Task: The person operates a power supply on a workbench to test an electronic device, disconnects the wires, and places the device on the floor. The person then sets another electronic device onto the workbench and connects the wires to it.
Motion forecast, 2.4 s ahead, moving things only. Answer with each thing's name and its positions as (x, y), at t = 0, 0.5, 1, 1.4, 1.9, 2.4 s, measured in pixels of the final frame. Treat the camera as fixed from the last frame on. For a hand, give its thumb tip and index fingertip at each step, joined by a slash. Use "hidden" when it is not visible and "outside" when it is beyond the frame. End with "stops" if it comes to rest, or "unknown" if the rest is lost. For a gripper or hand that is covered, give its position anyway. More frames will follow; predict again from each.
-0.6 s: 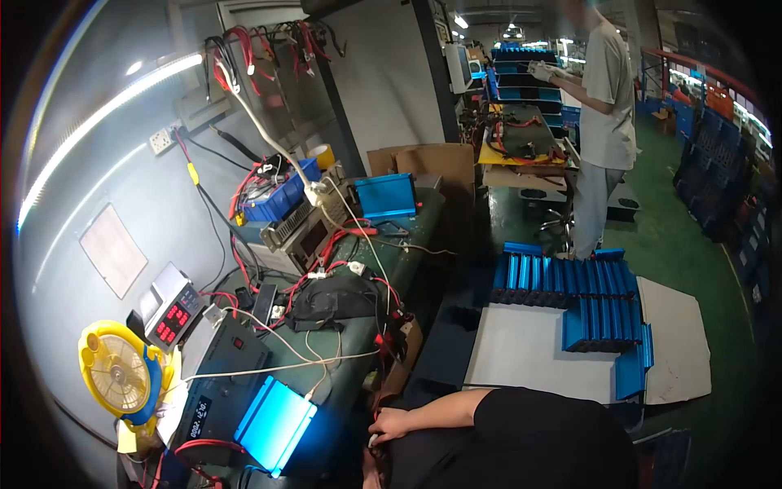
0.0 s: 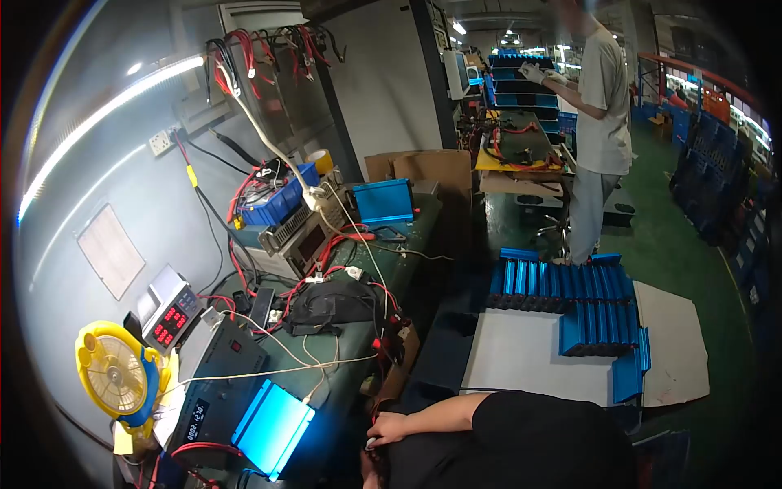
left hand: (368, 422)/(374, 428) (366, 420)/(376, 427) (365, 426)/(379, 433) (359, 451)/(376, 446) (358, 443)/(368, 446) (352, 444)/(367, 450)

